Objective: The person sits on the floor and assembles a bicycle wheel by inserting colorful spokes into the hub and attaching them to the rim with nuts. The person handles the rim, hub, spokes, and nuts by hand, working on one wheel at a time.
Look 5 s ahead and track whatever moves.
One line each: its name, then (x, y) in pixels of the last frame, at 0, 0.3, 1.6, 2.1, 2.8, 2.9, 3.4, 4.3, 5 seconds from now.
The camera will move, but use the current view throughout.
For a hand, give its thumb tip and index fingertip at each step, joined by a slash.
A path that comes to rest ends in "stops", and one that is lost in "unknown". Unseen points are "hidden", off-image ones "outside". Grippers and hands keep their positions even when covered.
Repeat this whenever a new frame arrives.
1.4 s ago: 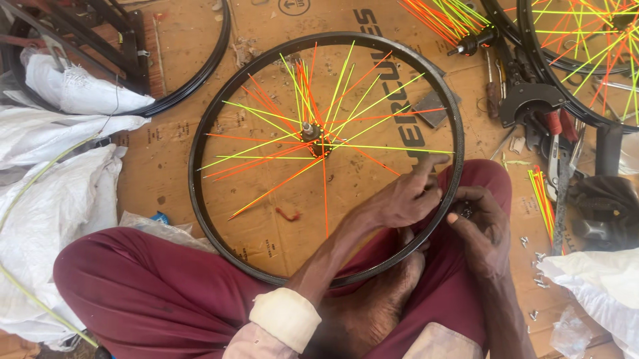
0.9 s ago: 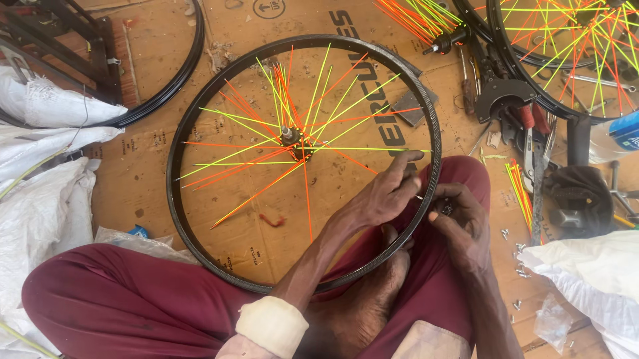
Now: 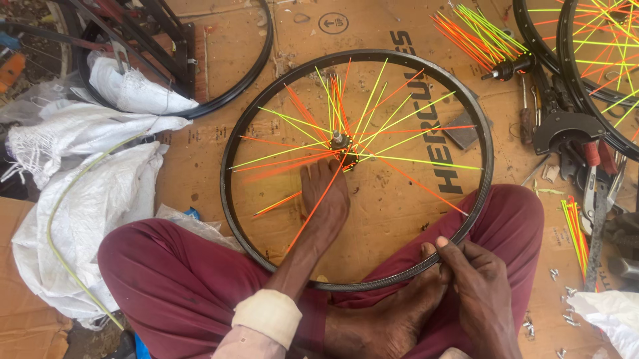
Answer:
handful of small silver spoke nuts: hidden hidden hidden hidden (489, 252) (493, 262) (476, 272) (504, 255) (498, 254)
left hand: (336, 183)/(333, 167) (375, 190)/(369, 184) (331, 146)/(328, 121) (339, 144)/(344, 123) (331, 194)/(329, 184) (345, 190)/(336, 189) (393, 210)/(389, 196) (451, 231)/(458, 220) (449, 233)/(454, 224)
right hand: (445, 242)/(442, 266) (449, 234)/(445, 253) (451, 248)/(443, 267) (446, 254)/(443, 282) (493, 234)/(490, 225) (494, 242)/(493, 229) (474, 237)/(470, 239) (482, 248)/(488, 240) (475, 249)/(483, 242)

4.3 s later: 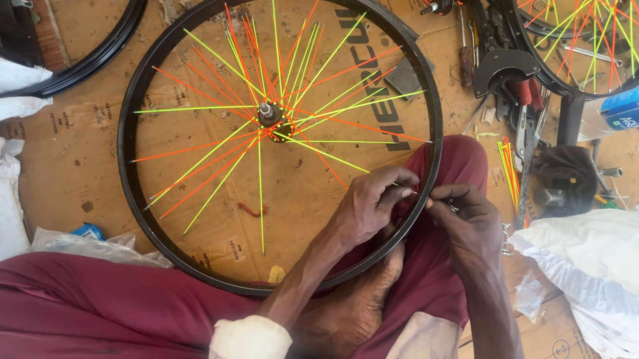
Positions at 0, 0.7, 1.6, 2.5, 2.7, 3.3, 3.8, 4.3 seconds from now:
handful of small silver spoke nuts: (452, 206) (447, 206) (437, 197) stops
left hand: (403, 192)/(409, 180) (400, 194)/(405, 184) (404, 181)/(415, 146) (408, 180)/(414, 145) (408, 183)/(409, 143) (407, 180)/(412, 144) stops
right hand: (432, 203)/(436, 193) (425, 205)/(432, 197) (418, 200)/(418, 186) stops

